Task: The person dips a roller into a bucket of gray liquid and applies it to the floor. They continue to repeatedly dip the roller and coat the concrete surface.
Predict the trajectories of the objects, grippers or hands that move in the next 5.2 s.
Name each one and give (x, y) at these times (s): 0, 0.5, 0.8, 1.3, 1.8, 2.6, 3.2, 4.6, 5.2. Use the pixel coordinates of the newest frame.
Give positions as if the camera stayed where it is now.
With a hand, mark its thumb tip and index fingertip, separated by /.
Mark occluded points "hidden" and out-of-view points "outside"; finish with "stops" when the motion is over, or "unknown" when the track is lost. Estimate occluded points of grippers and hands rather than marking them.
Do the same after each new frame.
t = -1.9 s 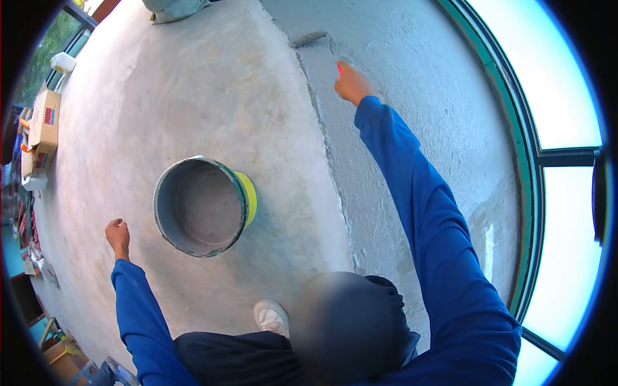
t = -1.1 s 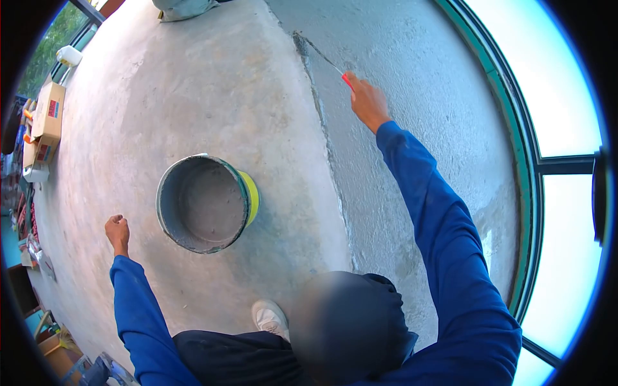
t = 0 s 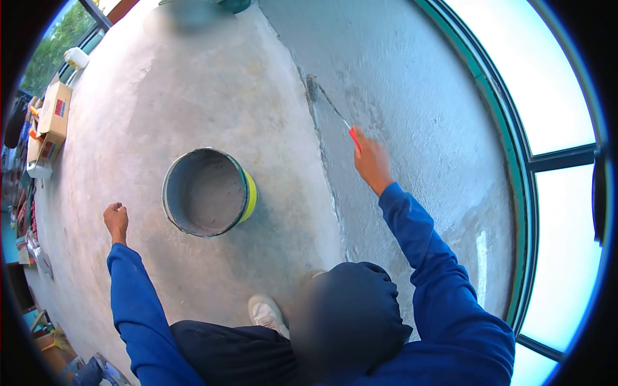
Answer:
paint roller with red handle: (332, 107) (344, 141) (344, 155) (344, 170) (354, 139) (362, 173) (383, 256) (382, 264) (389, 281)
left hand: (121, 207)/(119, 204) (113, 213)/(112, 209) (113, 212)/(111, 207) (110, 214)/(109, 209) (105, 219)/(104, 214) (104, 217)/(102, 213) (102, 219)/(101, 216) (119, 205)/(119, 203) (123, 201)/(123, 199)
right hand: (358, 144)/(356, 125) (369, 184)/(368, 164) (368, 198)/(368, 178) (373, 211)/(371, 192) (356, 176)/(354, 173) (365, 217)/(370, 206) (384, 297)/(390, 284) (380, 303)/(387, 291) (390, 321)/(396, 309)

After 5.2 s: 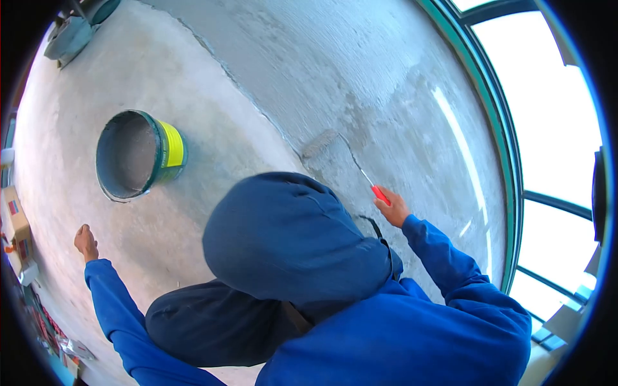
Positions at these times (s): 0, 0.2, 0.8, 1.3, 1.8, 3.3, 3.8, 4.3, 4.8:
paint roller with red handle: (352, 157) (313, 106) (205, 1) outside outside (332, 123) (340, 122) (251, 39) (124, 152)
left hand: (86, 225)/(86, 225) (84, 222)/(85, 222) (90, 218)/(89, 220) (88, 217)/(87, 218) (88, 221)/(88, 223) (68, 235)/(67, 234) (68, 243)/(68, 243) (79, 214)/(80, 210) (78, 222)/(79, 218)
right hand: (375, 198)/(376, 185) (340, 148)/(341, 135) (222, 19)/(223, 21) (220, 13)/(222, 17) outside (356, 162)/(354, 147) (366, 159)/(363, 146) (340, 97)/(329, 73) (150, 127)/(143, 122)

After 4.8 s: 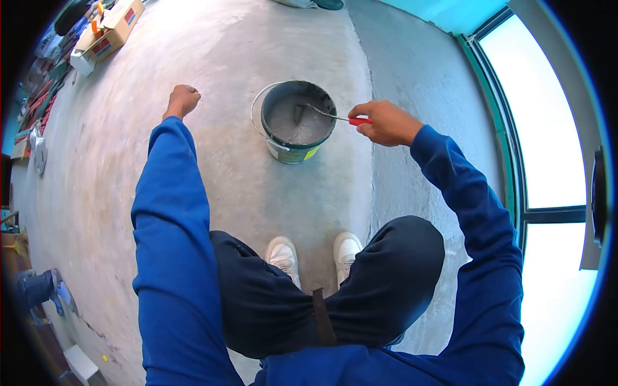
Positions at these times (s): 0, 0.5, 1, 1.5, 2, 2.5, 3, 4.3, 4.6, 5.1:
paint roller with red handle: (326, 115) (328, 103) (346, 112) (341, 134) (337, 139) (340, 89) (336, 94) (342, 94) (346, 94) (334, 89)
left hand: (197, 96)/(197, 95) (207, 92)/(206, 90) (185, 96)/(185, 96) (186, 98)/(185, 97) (186, 100)/(184, 99) (195, 85)/(187, 80) (185, 94)/(178, 91) (179, 113)/(174, 104) (169, 117)/(167, 112) (176, 109)/(168, 104)
right hand: (364, 127)/(356, 118) (391, 137)/(377, 116) (394, 155)/(395, 138) (385, 164)/(371, 166) (377, 167)/(364, 172) (397, 144)/(395, 138) (384, 145)/(384, 134) (389, 148)/(389, 136) (391, 151)/(390, 138) (386, 143)/(386, 130)

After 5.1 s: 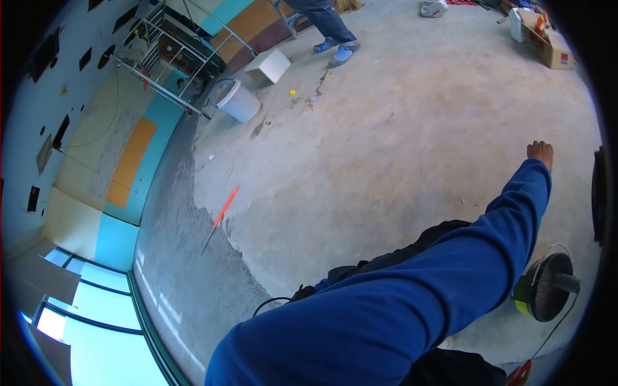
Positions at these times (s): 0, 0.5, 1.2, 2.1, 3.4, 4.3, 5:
paint roller with red handle: (565, 314) (560, 320) (552, 324) (546, 324) outside outside outside
left hand: (552, 172)/(552, 162) (551, 167)/(550, 155) (557, 184)/(556, 181) (556, 181)/(556, 181) (545, 162)/(545, 159) (548, 168)/(547, 166) (545, 153)/(543, 150)
right hand: (520, 368)/(528, 367) (519, 370)/(528, 368) (511, 367)/(515, 363) (507, 361)/(511, 357) outside outside outside

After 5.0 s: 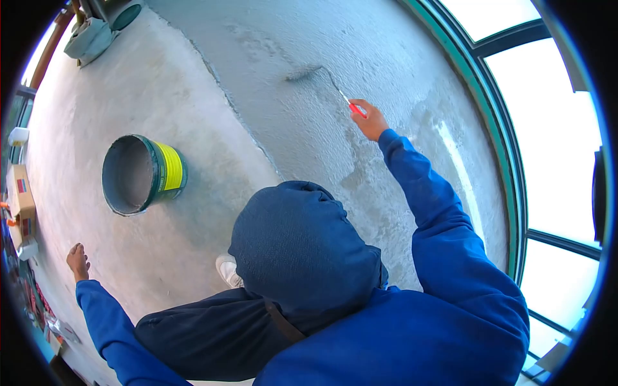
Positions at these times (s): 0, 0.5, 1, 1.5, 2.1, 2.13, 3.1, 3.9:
paint roller with red handle: (334, 84) (391, 169) (319, 66) (348, 113) (324, 120) (318, 115) (231, 10) (352, 96)
left hand: (80, 244)/(80, 242) (84, 232)/(85, 230) (84, 243)/(84, 240) (86, 242)/(87, 240) (90, 240)/(91, 237) (91, 240)/(91, 237) (101, 250)/(101, 249) (87, 234)/(87, 231)
right hand: (354, 117)/(352, 105) (411, 208)/(410, 193) (341, 94)/(339, 83) (374, 149)/(372, 136) (351, 156)/(347, 142) (344, 146)/(339, 132) (248, 20)/(246, 16) (383, 127)/(377, 116)

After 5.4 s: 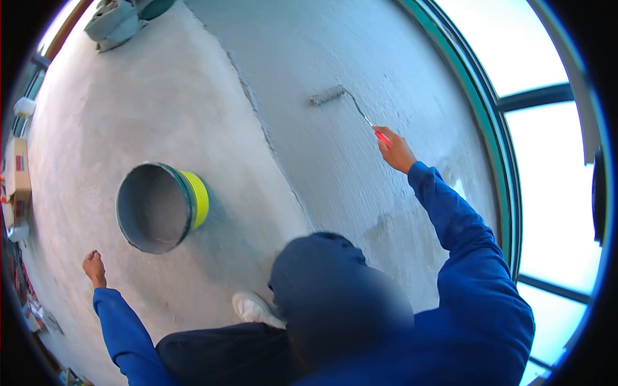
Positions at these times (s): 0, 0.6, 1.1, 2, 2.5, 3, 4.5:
paint roller with red handle: (355, 106) (417, 238) (380, 126) (266, 24) (349, 136) (394, 247) (302, 114)
left hand: (96, 254)/(95, 251) (88, 245)/(88, 242) (91, 252)/(91, 250) (102, 270)/(102, 268) (94, 259)/(93, 256) stops
right hand: (381, 140)/(376, 128) (432, 272)/(432, 261) (402, 160)/(399, 148) (282, 39)/(278, 35) (374, 173)/(370, 160) (410, 283)/(410, 269) (327, 151)/(323, 134)

